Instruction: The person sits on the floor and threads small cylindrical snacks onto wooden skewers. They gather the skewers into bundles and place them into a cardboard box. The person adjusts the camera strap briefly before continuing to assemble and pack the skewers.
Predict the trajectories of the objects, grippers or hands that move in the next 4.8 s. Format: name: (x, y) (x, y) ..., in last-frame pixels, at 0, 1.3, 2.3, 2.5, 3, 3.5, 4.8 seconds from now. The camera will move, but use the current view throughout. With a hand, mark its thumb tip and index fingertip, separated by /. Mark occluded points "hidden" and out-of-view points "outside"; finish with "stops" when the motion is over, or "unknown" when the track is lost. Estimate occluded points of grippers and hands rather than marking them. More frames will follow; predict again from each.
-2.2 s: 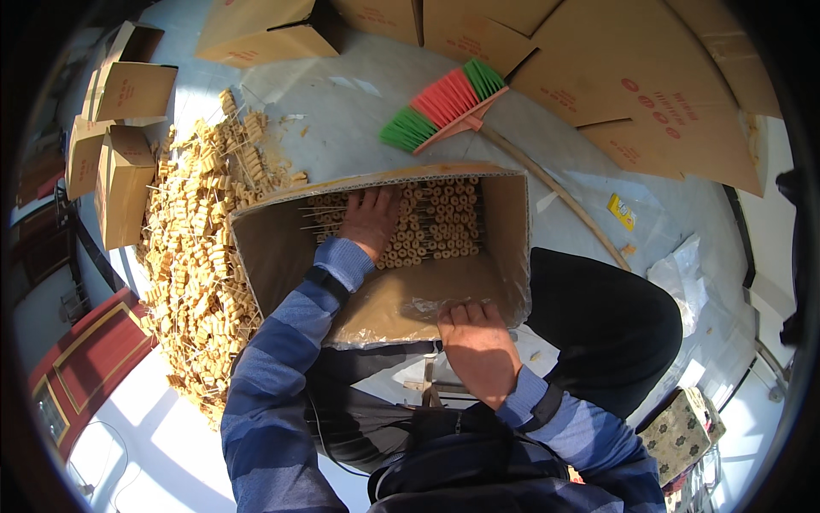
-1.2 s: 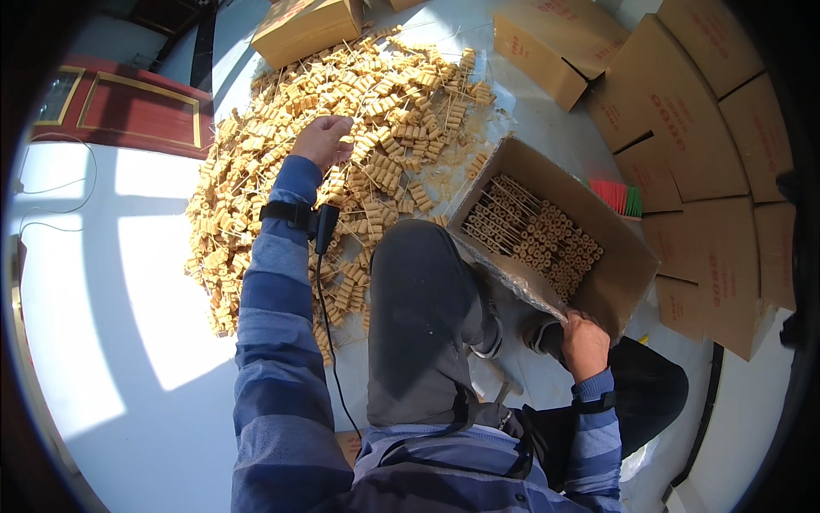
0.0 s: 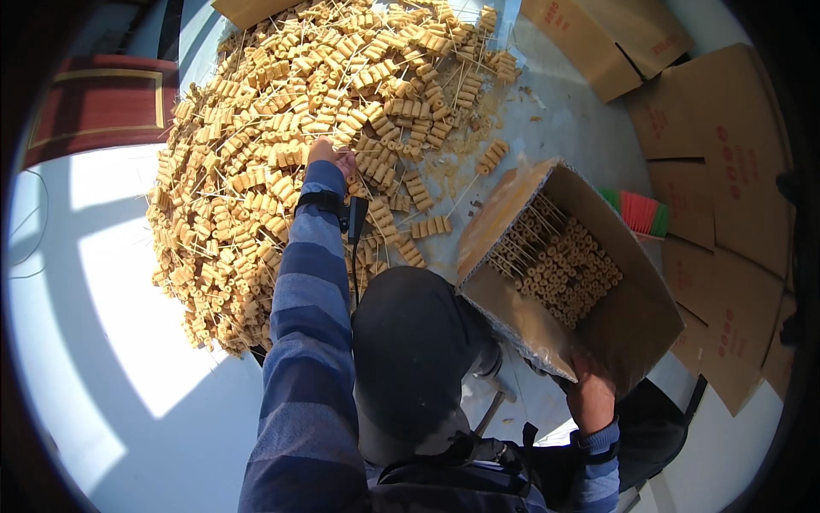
open cardboard box with packed skewers: (568, 273) (571, 267) (580, 239) stops
bundle of snack skewers: hidden (306, 179) (485, 487) (596, 462) (604, 418) (663, 388) (612, 437)
left hand: (323, 140)/(336, 142) (283, 164)/(297, 168) (528, 498)/(534, 488) (550, 498)/(540, 488) (532, 480)/(527, 467) (344, 260)/(342, 250) (299, 395)/(315, 355)
right hand: (580, 380)/(575, 355) (570, 375)/(569, 354) (651, 496)/(637, 472) (592, 494)/(556, 475) (559, 462)/(534, 452) (630, 414)/(605, 408) (550, 472)/(526, 460)

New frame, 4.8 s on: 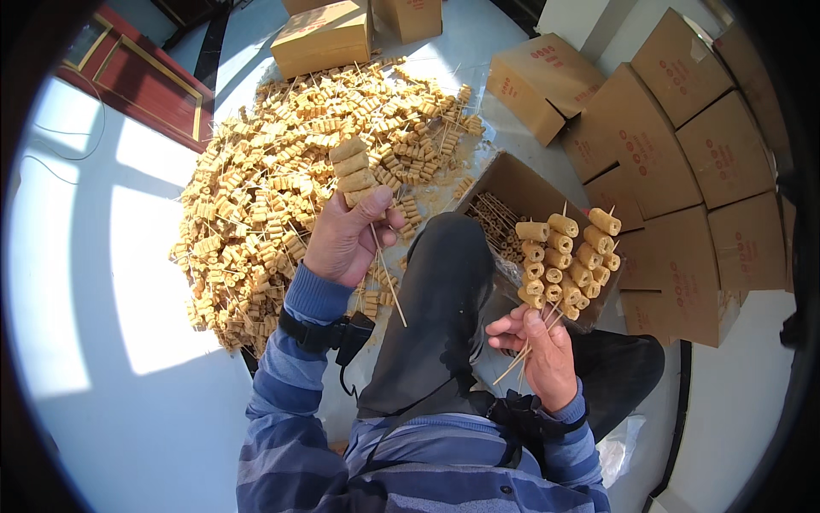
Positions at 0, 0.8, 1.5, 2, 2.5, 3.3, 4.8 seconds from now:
bundle of snack skewers: (566, 267) (579, 332) (557, 333) (544, 334) (536, 331) (526, 345) (526, 328)
left hand: (377, 193)/(382, 190) (553, 322)/(533, 294) (492, 302)/(535, 289) (487, 299)/(523, 291) (474, 289)/(513, 273) (481, 310)/(536, 284) (487, 298)/(532, 279)
right hand: (535, 315)/(514, 317) (530, 360)/(507, 354) (547, 354)/(499, 362) (530, 360)/(501, 386) (540, 359)/(510, 359) (525, 371)/(515, 409) (474, 347)/(538, 290)

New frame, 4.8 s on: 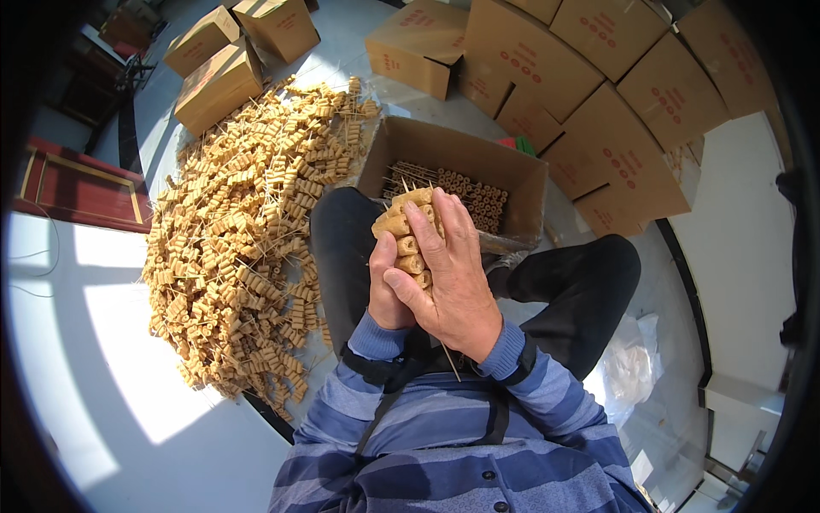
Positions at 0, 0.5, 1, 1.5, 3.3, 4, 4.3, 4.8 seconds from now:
bundle of snack skewers: (410, 237) (418, 231) (404, 224) (408, 196) (395, 202) (402, 205) hidden hidden
left hand: (376, 231)/(426, 203) (386, 231)/(427, 204) (388, 235)/(415, 200) (395, 216)/(406, 171) (318, 211)/(316, 193) (277, 243)/(277, 241) (318, 287)/(311, 288) (343, 280)/(326, 290)
right hand: (389, 283)/(418, 203) (405, 269)/(449, 209) (397, 270)/(431, 196) (404, 243)/(437, 170) (397, 220)/(404, 192) (422, 195)/(428, 179) (476, 201)/(477, 190) (480, 229)/(481, 222)

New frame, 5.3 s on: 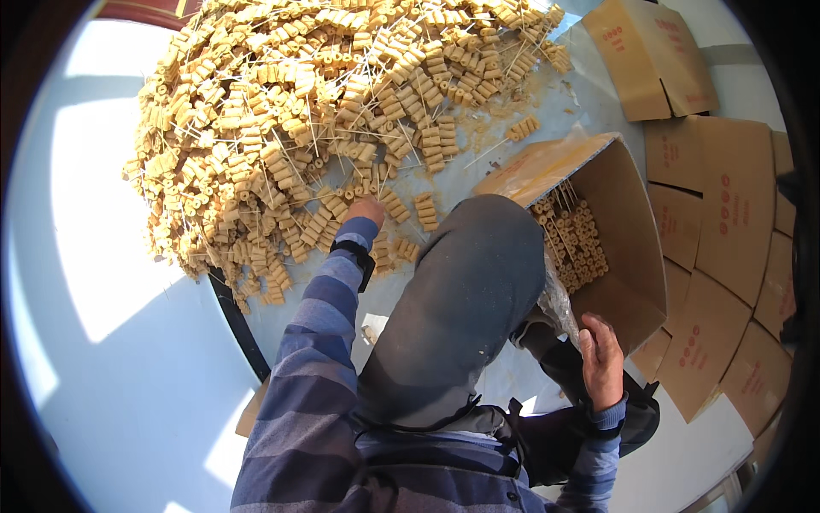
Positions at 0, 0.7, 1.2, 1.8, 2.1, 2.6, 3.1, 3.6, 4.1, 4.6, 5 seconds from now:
bundle of snack skewers: hidden (191, 203) (441, 413) (617, 411) (679, 356) (521, 379) (682, 347) (659, 316) (649, 312) (615, 358) (571, 391)
left hand: (382, 203)/(372, 203) (216, 228)/(238, 249) (431, 448)/(436, 457) (462, 474)/(443, 477) (453, 486)/(433, 472) (503, 467)/(508, 461) (439, 363)/(452, 354) (365, 238)/(351, 221) (368, 247)/(357, 242) (327, 301)/(329, 300) (514, 424)/(514, 416)
right hand: (585, 334)/(588, 320) (494, 425)/(471, 399) (498, 426)/(441, 373) (579, 437)/(535, 434) (636, 397)/(603, 395) (531, 416)/(498, 407) (635, 390)/(616, 387) (628, 363)/(611, 361) (619, 360)/(600, 359) (570, 408)/(545, 401) (522, 442)/(503, 421)

